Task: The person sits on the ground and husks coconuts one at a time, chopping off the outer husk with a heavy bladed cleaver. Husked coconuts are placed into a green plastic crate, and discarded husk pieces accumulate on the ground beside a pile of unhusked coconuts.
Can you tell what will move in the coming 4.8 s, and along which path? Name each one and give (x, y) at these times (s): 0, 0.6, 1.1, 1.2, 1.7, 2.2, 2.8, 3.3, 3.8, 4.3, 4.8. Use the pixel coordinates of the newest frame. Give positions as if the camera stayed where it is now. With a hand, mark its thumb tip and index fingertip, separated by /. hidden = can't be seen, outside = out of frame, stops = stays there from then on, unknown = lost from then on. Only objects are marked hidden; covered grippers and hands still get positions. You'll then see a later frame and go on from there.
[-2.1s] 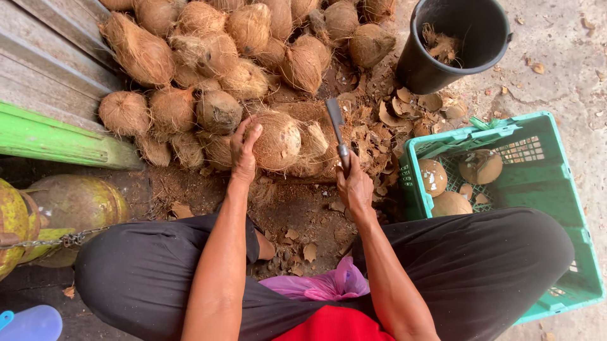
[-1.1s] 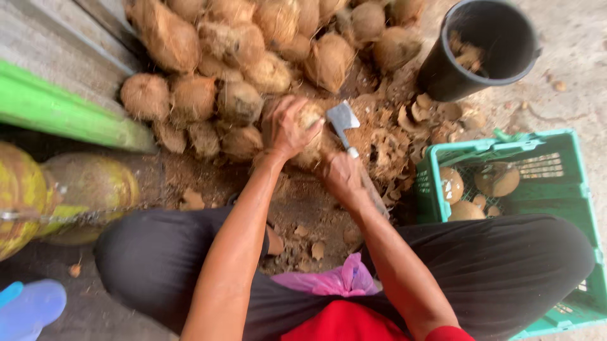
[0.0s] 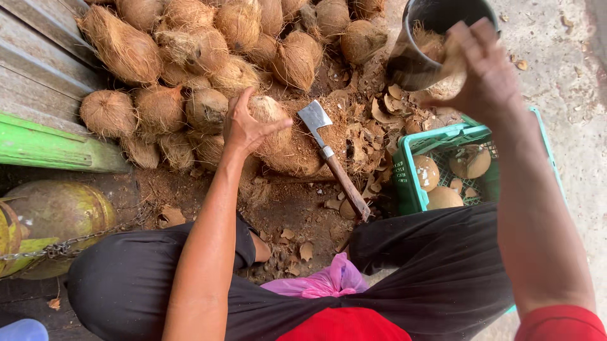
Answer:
round coconut with pale patches: (267, 124) (299, 142) (290, 131) (291, 133) (294, 130) (296, 130) (296, 129) (296, 129) (295, 132) (297, 132) (291, 132)
wooden-handled cleaver: (326, 152) (339, 150) (400, 132) (368, 150) (383, 154) (347, 158) (351, 152) (340, 157) (349, 158) (348, 154) (337, 167)
tuft of brown husk fibre: (446, 71) (438, 37) (438, 37) (438, 37) (438, 37) (438, 37) (438, 37) (438, 37) (438, 37) hidden hidden
left hand: (288, 123)/(254, 87) (303, 121)/(274, 109) (282, 103)/(280, 115) (288, 102)/(271, 109) (285, 101)/(277, 123) (291, 100)/(281, 121) (290, 100)/(279, 118) (290, 98)/(282, 113) (294, 105)/(284, 112) (293, 106)/(285, 119) (272, 104)/(260, 110)
right hand: (408, 109)/(417, 64) (347, 173)/(355, 150) (376, 165)/(376, 160) (353, 174)/(354, 175) (354, 172)/(354, 177) (337, 169)/(340, 182) (335, 173)/(342, 185) (331, 168)/(335, 179) (342, 177)/(352, 187) (334, 172)/(344, 187) (330, 184)/(333, 191)

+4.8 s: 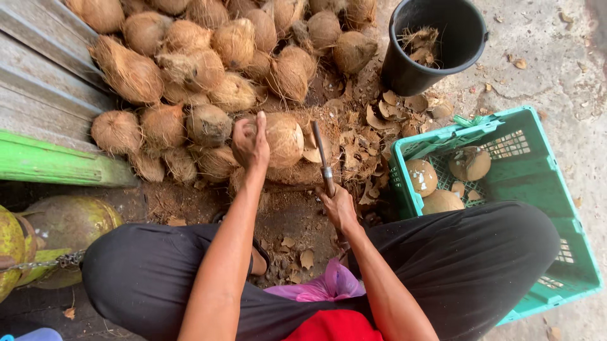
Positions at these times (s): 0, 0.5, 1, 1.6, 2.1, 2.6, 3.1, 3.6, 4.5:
round coconut with pale patches: (279, 140) (273, 139) (279, 141) (281, 148) (289, 142) stops
wooden-handled cleaver: (326, 171) (322, 174) (334, 163) (377, 152) (335, 164) (356, 153) (362, 159) (329, 160) (346, 161)
round coconut shell piece: (311, 152) (388, 127) stops
left hand: (258, 113)/(250, 120) (284, 134)/(248, 124) (283, 131)/(253, 138) (296, 158)/(274, 120) (270, 114)/(264, 123) (282, 103)/(277, 117) (280, 106)/(275, 119) (282, 104)/(273, 117) (284, 110)/(272, 110)
right hand: (321, 189)/(325, 196) (320, 189)/(328, 198) (317, 178)/(323, 193) (361, 168)/(363, 178) (328, 181)/(332, 184) (336, 168)/(341, 182) (335, 166)/(336, 180) (318, 174)/(322, 189) (326, 167)/(335, 184)

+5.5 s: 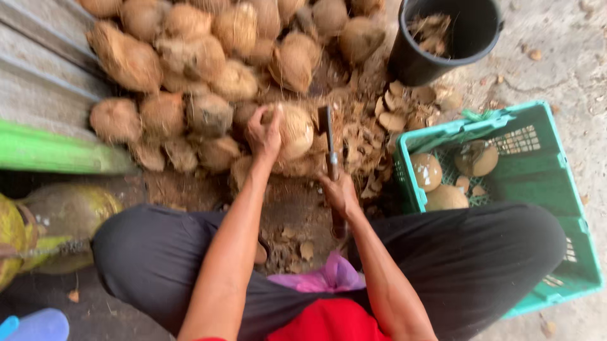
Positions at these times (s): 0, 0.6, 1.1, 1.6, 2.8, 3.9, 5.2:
wooden-handled cleaver: (332, 158) (336, 158) (352, 156) (342, 148) (350, 148) (326, 163) (350, 152)
left hand: (281, 104)/(277, 105) (286, 100)/(277, 101) (285, 99)/(277, 98) (293, 113)/(268, 108) (282, 109)/(267, 108) stops
right hand: (318, 175)/(324, 184) (321, 175)/(327, 189) (326, 168)/(332, 186) (327, 169)/(337, 171) (335, 165)/(342, 179) (317, 172)/(324, 190) (337, 176)/(342, 180)

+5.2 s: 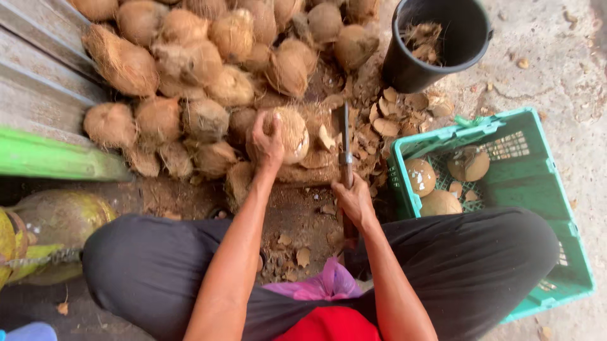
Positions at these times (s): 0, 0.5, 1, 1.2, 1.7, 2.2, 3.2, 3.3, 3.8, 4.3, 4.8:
round coconut with pale patches: (284, 135) (281, 135) (277, 136) (270, 140) (272, 144) (277, 146) (270, 146) (269, 145) (266, 145) (261, 141) (267, 141)
wooden-handled cleaver: (346, 158) (360, 146) (327, 158) (320, 166) (315, 170) (333, 162) (317, 170) (314, 172) (380, 152) (312, 176) (359, 151)
left hand: (279, 113)/(267, 106) (292, 124)/(267, 113) (285, 119)/(253, 120) (263, 118)/(236, 117) (263, 138)/(249, 130) (277, 140)/(257, 127) (257, 140)/(246, 132) (254, 137)/(239, 130) (251, 136)/(235, 137) (236, 131)/(234, 140) (253, 126)/(241, 130)
right hand: (333, 182)/(339, 185) (341, 172)/(345, 167) (316, 182)/(320, 184) (310, 186)/(317, 192) (309, 189)/(314, 198) (319, 180)/(327, 193) (309, 192)/(319, 202) (310, 198)/(321, 209) (359, 167)/(361, 180) (307, 199)/(316, 209) (344, 172)/(348, 182)

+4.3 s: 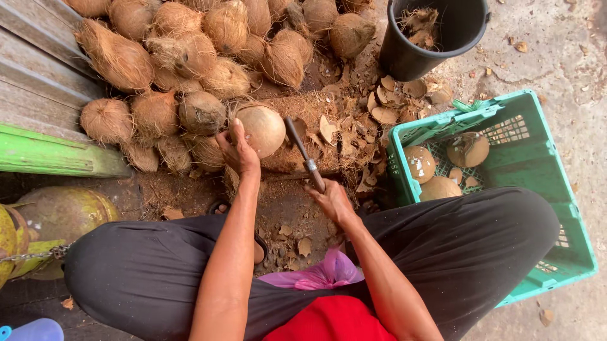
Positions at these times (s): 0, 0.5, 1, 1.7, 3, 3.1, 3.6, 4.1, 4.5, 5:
round coconut with pale patches: (258, 130) (263, 130) (279, 134) (280, 127) stops
wooden-handled cleaver: (310, 165) (357, 138) (330, 150) (333, 140) (318, 147) (323, 145) (316, 147) (317, 145) (324, 141) (336, 142)
left hand: (232, 121)/(231, 130) (249, 114)/(237, 120) (289, 138)/(266, 109) (277, 98)/(272, 107) (274, 98)/(271, 107) (275, 97)/(272, 108) (285, 95)/(269, 97) (291, 109)/(266, 100) (283, 97)/(269, 96) (275, 101)/(269, 101)
right hand: (306, 188)/(315, 197) (342, 159)/(346, 169) (320, 171)/(325, 177) (321, 156)/(325, 167) (308, 165)/(315, 176) (314, 164)/(317, 173) (308, 168)/(314, 177) (307, 166)/(312, 171) (313, 158)/(321, 167) (321, 160)/(324, 173)

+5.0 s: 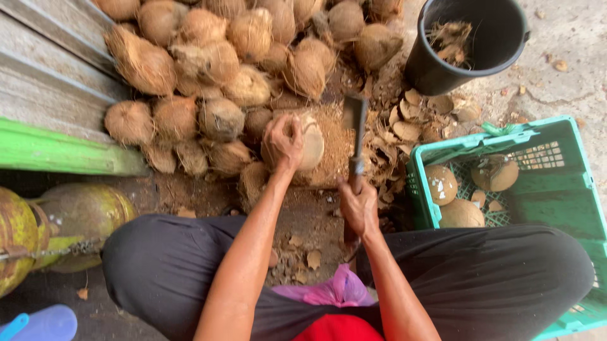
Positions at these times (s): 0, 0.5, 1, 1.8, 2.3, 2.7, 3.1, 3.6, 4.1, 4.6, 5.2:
round coconut with pale patches: (298, 142) (299, 144) (300, 141) (299, 142) (298, 141) (293, 142) (297, 144) (298, 144) (283, 147) (295, 148) (296, 146)
wooden-handled cleaver: (357, 165) (347, 170) (347, 169) (369, 162) (361, 155) (335, 167) (345, 169) (348, 165) (339, 170) stops
left hand: (296, 118)/(290, 117) (297, 121)/(291, 114) (302, 116)/(296, 120) (298, 117)/(291, 120) (319, 130)/(297, 120) (305, 130)/(276, 124) (313, 136)/(282, 125) (309, 137)/(281, 124) (268, 137)/(258, 126) (306, 146)/(289, 123) (290, 127)/(278, 121)
right hand: (339, 182)/(342, 195) (330, 190)/(338, 203) (334, 182)/(339, 195) (339, 173)/(343, 185) (342, 173)/(347, 188) (324, 183)/(330, 198) (329, 184)/(336, 199) (331, 179)/(344, 197) (327, 190)/(338, 203) (327, 187)/(337, 201) (328, 183)/(335, 189)

